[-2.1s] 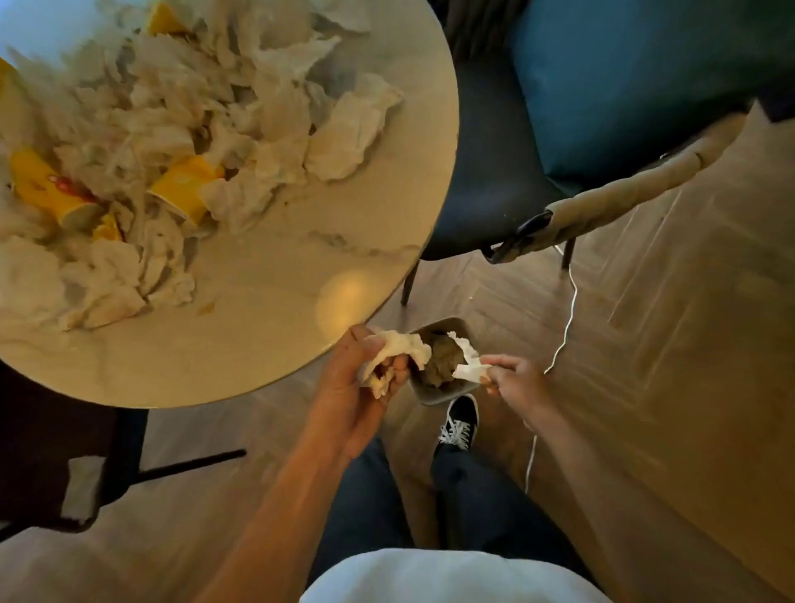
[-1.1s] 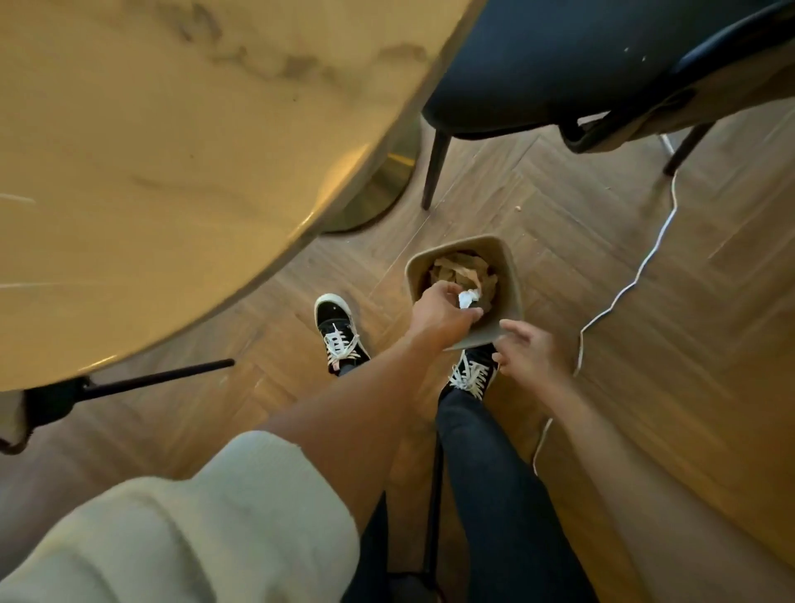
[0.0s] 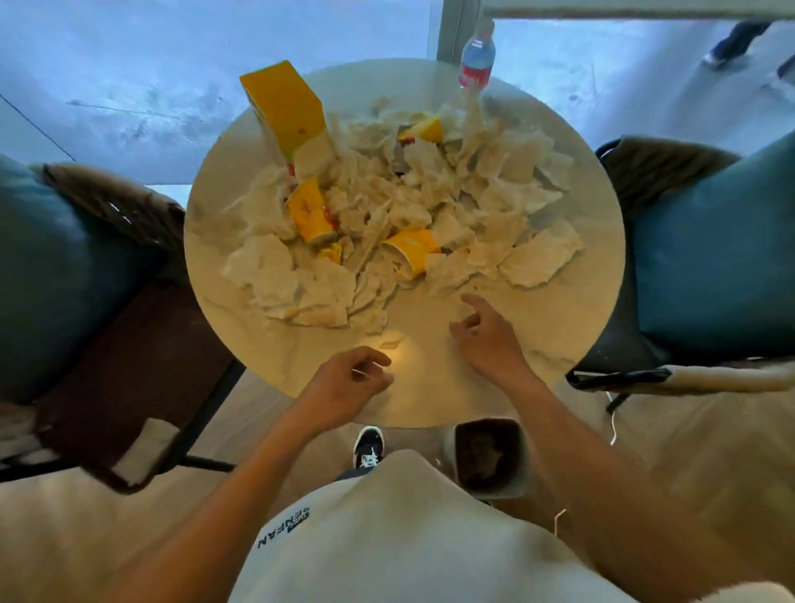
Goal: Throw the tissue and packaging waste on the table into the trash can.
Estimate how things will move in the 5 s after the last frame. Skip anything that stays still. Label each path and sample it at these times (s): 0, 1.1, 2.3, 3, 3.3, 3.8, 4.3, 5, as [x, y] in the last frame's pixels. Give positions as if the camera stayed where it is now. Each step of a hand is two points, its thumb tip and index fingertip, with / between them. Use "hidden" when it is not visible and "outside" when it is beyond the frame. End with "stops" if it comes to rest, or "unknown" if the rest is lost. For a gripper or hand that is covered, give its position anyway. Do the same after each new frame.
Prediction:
crumpled white tissue: [447, 271] [383, 324] [521, 400] [526, 466] hidden hidden hidden hidden
small white tissue scrap: hidden hidden [593, 401] [561, 510] [534, 489] hidden hidden hidden
left hand: [393, 374]/[394, 367] [386, 326]/[394, 312] [522, 406]/[525, 399] [532, 478]/[526, 460] [497, 480]/[494, 467] [477, 488]/[479, 482] [488, 496]/[501, 484] [401, 353]/[409, 340]
right hand: [453, 321]/[459, 295] [383, 327]/[380, 313] [596, 408]/[601, 409] [568, 527]/[561, 515] [540, 504]/[533, 494] [529, 494]/[524, 482] [550, 449]/[541, 436] [525, 278]/[524, 278]

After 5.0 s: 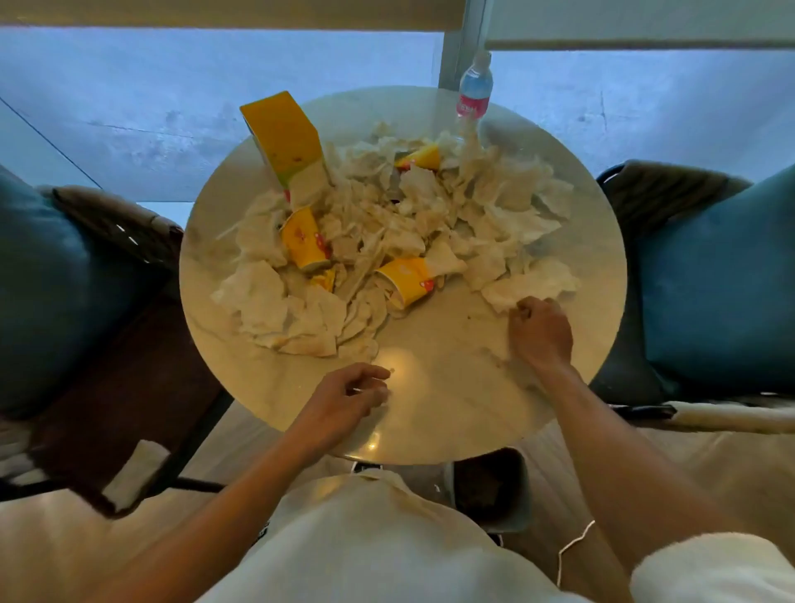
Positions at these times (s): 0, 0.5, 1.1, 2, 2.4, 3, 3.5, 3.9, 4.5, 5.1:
large white tissue: [528, 286] [368, 374] [296, 385] [517, 520] [516, 515] [508, 484] hidden hidden hidden hidden
small white tissue scrap: [358, 348] [358, 348] [355, 354] [569, 509] [540, 524] hidden hidden hidden hidden hidden
stained white tissue: [308, 344] [308, 344] [308, 344] [308, 344] [308, 344] [308, 344] [308, 344] [308, 344] [297, 342] [274, 370]
left hand: [385, 389]/[394, 376] [372, 382]/[382, 358] [287, 381]/[286, 370] [511, 515]/[497, 509] [516, 516]/[513, 504] [507, 497]/[513, 498] [520, 506]/[518, 523] [457, 513]/[459, 516] [252, 353]/[264, 352] [268, 377]/[279, 360]
right hand: [518, 309]/[518, 308] [372, 389]/[372, 394] [352, 361]/[358, 348] [581, 533]/[578, 531] [545, 536]/[537, 529] [506, 518]/[503, 504] [528, 515]/[524, 505] [483, 477]/[480, 466] [308, 345]/[316, 334] [267, 386]/[247, 363]

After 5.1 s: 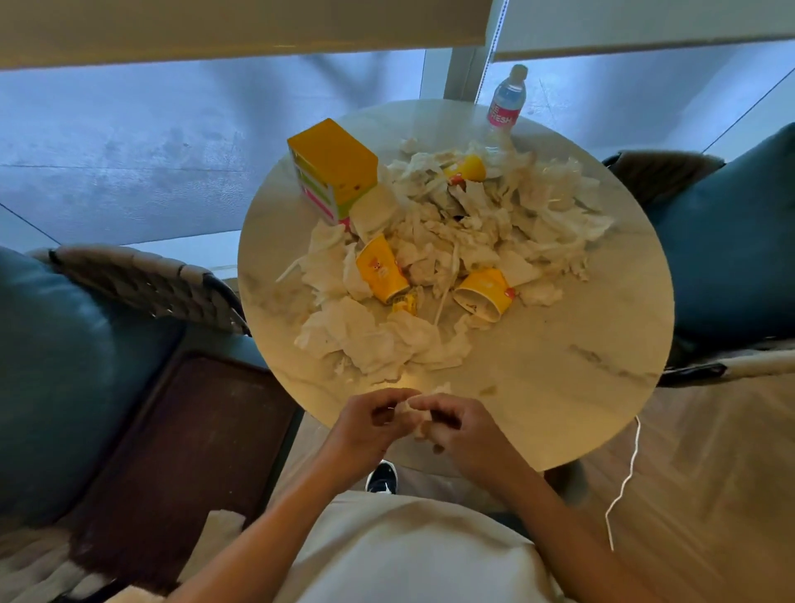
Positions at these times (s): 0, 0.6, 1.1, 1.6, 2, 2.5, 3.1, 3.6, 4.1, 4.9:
stained white tissue: [420, 408] [394, 401] [514, 412] [655, 493] [576, 478] hidden hidden hidden hidden hidden
white tissue piece: [416, 336] [426, 337] [603, 412] [665, 506] [590, 489] hidden hidden hidden hidden hidden
narrow white tissue scrap: [455, 348] [455, 348] [455, 348] [455, 348] [455, 348] [455, 348] [455, 348] [455, 348] [449, 359] [466, 367]
flat white tissue: [344, 328] [344, 328] [344, 328] [344, 328] [344, 328] [344, 328] [344, 328] [344, 328] [344, 328] [387, 333]
left hand: [419, 416]/[424, 396] [389, 401]/[387, 391] [509, 416]/[506, 403] [649, 510]/[658, 506] [576, 486]/[578, 481] [551, 491]/[552, 482] [624, 524]/[627, 514] [505, 513]/[519, 504] [382, 399]/[388, 380] [389, 337]/[384, 330]
right hand: [422, 425]/[402, 407] [447, 345]/[449, 349] [619, 426]/[641, 439] [671, 508]/[673, 497] [595, 500]/[590, 482] [573, 511]/[567, 500] [662, 496]/[656, 482] [557, 442]/[553, 416] [451, 364]/[449, 357] [470, 378]/[467, 372]

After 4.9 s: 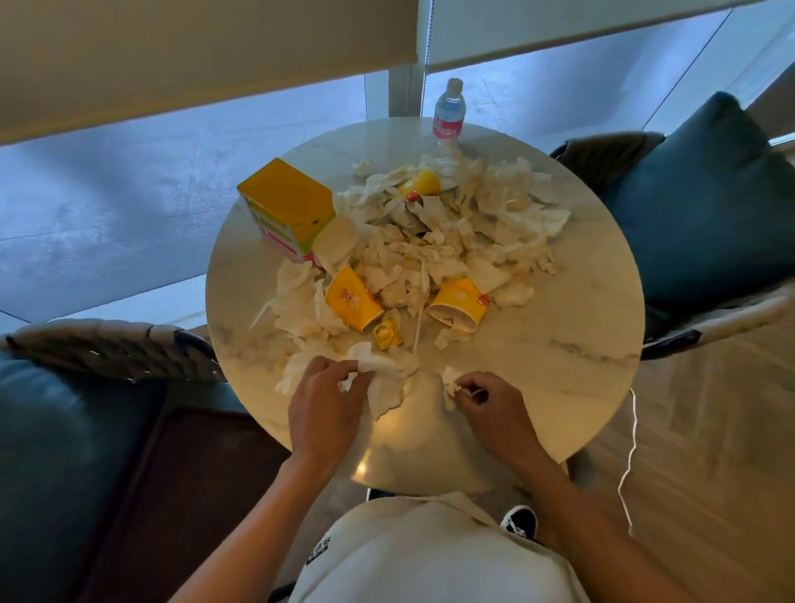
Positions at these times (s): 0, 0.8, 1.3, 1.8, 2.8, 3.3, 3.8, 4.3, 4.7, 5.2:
narrow white tissue scrap: [451, 383] [711, 483] [682, 526] [608, 492] hidden hidden hidden hidden hidden hidden
flat white tissue: [366, 364] [681, 481] [598, 458] hidden hidden hidden hidden hidden hidden hidden
crumpled white tissue: [390, 388] [390, 388] [390, 388] [390, 388] [390, 388] [390, 388] [359, 416] [278, 415] [264, 439] [381, 416]
white tissue piece: hidden [307, 373] [307, 373] [307, 373] [307, 373] [307, 373] [307, 373] [301, 372] [306, 377] [491, 399]
left hand: [368, 370]/[363, 363] [667, 491]/[685, 497] [612, 485]/[604, 469] [567, 490]/[567, 488] [497, 508]/[501, 496] [357, 439]/[365, 427] [348, 433]/[343, 401] [269, 427]/[264, 420] [253, 443]/[246, 450] [372, 415]/[373, 410]
right hand: [456, 393]/[452, 388] [714, 500]/[714, 491] [683, 541]/[679, 530] [610, 499]/[602, 495] [581, 483]/[571, 476] [388, 414]/[393, 384] [369, 430]/[361, 429] [303, 396]/[306, 372] [313, 386]/[311, 386] [506, 411]/[502, 407]

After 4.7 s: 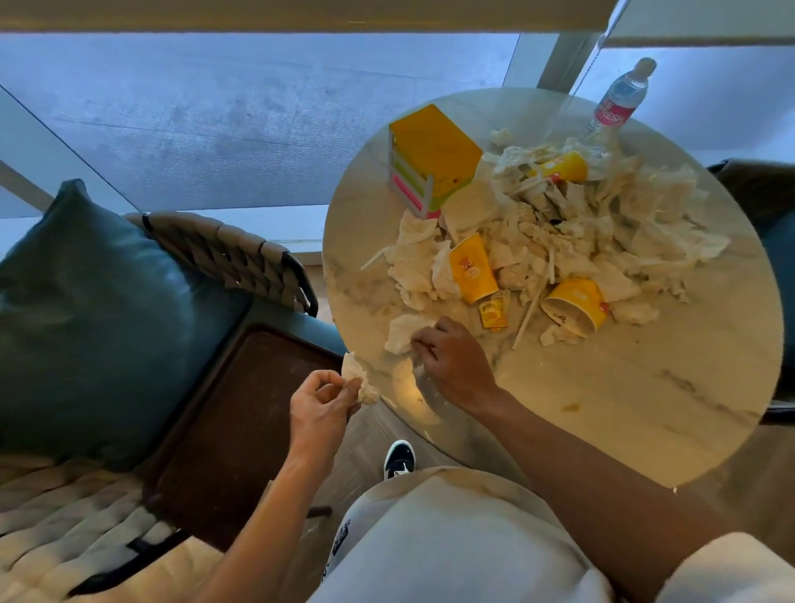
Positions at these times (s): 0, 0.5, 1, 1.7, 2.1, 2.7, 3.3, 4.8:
crumpled white tissue: [359, 378] [474, 392] [667, 489] [650, 515] [601, 495] hidden hidden hidden
white tissue piece: [407, 332] [601, 412] [736, 535] [649, 521] hidden hidden hidden hidden
small white tissue scrap: [558, 336] [558, 336] [558, 336] [558, 336] [558, 336] [558, 336] [558, 336] [695, 418]
small crumpled tissue: hidden [453, 337] [453, 337] [453, 337] [453, 337] [453, 337] [453, 337] [551, 381]
left hand: [357, 379]/[350, 383] [480, 389]/[483, 385] [718, 497]/[723, 499] [681, 508]/[682, 509] [623, 492]/[621, 491] [662, 528]/[674, 532] [660, 534]/[688, 539] [560, 380]/[562, 368]
right hand: [417, 343]/[413, 343] [618, 429]/[619, 424] [764, 556]/[758, 545] [661, 540]/[652, 525] [616, 523]/[608, 509] [686, 542]/[676, 527] [723, 450]/[704, 437] [690, 427]/[705, 438]

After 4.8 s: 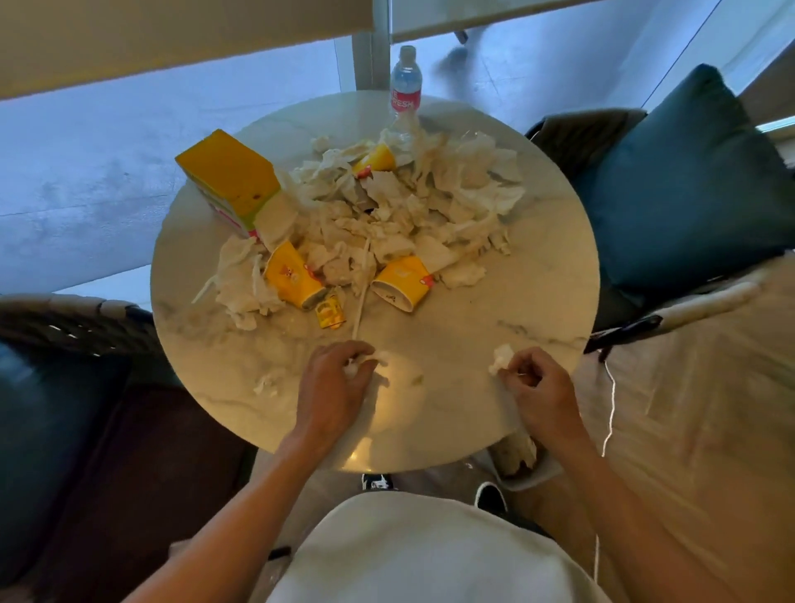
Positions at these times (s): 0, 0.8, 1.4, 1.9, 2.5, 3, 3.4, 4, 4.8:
small white tissue scrap: [502, 359] [633, 476] hidden hidden hidden hidden hidden hidden hidden
small crumpled tissue: [364, 363] [628, 459] [587, 443] hidden hidden hidden hidden hidden hidden
small yellow wrapper: [329, 312] [329, 312] [329, 312] [329, 312] [329, 312] [329, 312] [325, 313] [322, 333] [183, 374]
thin white tissue: [240, 293] [240, 293] [240, 293] [240, 293] [240, 293] [240, 293] [236, 285] [238, 335] [188, 347]
left hand: [372, 360]/[373, 348] [604, 465]/[615, 460] [574, 457]/[579, 444] [559, 488]/[564, 476] [416, 447]/[419, 436] [251, 344]/[242, 329] [247, 312]/[240, 297] [229, 356]/[233, 357] [173, 383]/[157, 390]
right hand: [499, 369]/[509, 375] [625, 486]/[617, 481] [592, 481]/[580, 470] [597, 476]/[585, 464] [495, 397]/[483, 392] [377, 363]/[370, 357] [320, 328]/[327, 319] [318, 340]/[320, 352] [270, 453]/[269, 424]

